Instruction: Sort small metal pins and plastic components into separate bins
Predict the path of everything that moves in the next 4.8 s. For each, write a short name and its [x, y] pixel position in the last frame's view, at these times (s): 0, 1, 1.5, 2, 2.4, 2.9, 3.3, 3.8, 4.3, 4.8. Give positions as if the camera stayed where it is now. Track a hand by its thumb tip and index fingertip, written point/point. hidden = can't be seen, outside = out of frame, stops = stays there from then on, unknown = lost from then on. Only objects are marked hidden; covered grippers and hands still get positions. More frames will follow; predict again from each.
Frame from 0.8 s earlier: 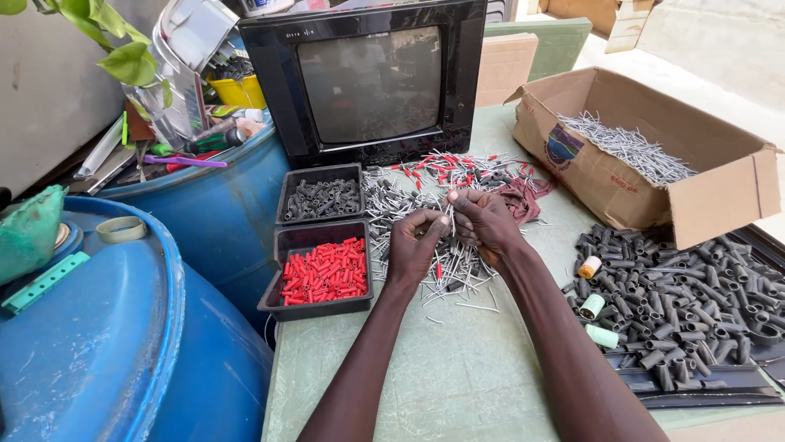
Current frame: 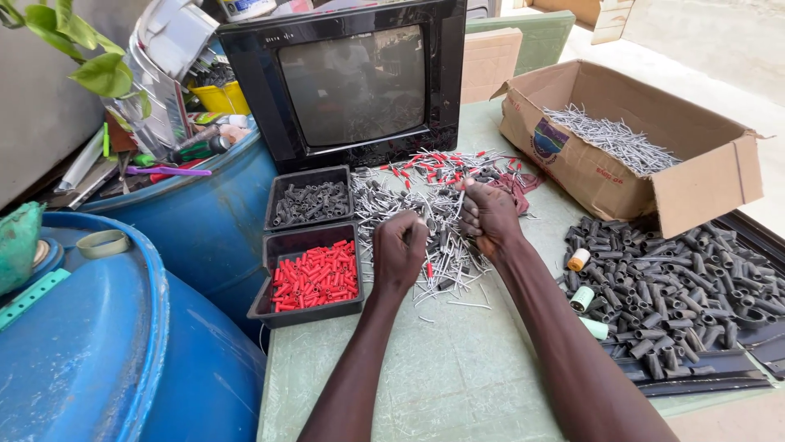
handful of red plastic caps: hidden hidden hidden hidden [469, 203] [472, 205] [463, 207] [484, 200] [319, 221] [321, 228]
left hand: [423, 225]/[421, 243] [430, 213]/[442, 227] [427, 214]/[440, 228] [422, 209]/[432, 227] [429, 211]/[427, 228] [426, 213]/[419, 231] [428, 217]/[423, 232] [422, 222]/[418, 242] [427, 228]/[427, 242] [422, 229]/[423, 243]
right hand: [463, 178]/[455, 186] [427, 196]/[426, 209] [425, 197]/[429, 205] [428, 203]/[424, 204] [436, 206]/[433, 203] [434, 211]/[432, 205] [431, 211]/[431, 207] [476, 181]/[472, 176] [306, 209]/[301, 207] [305, 203]/[307, 218]

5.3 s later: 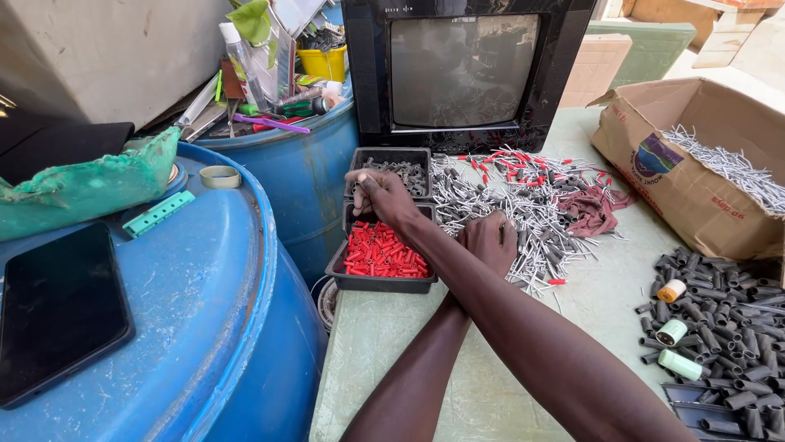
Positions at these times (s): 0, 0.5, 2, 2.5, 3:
left hand: [511, 224]/[503, 239] [505, 219]/[501, 230] [482, 198]/[488, 200] [486, 200]/[493, 206] [475, 193]/[487, 198]
right hand: [365, 176]/[346, 175] [386, 202]/[369, 184] [481, 212]/[481, 213] [484, 216]/[489, 226] [491, 217]/[485, 220]

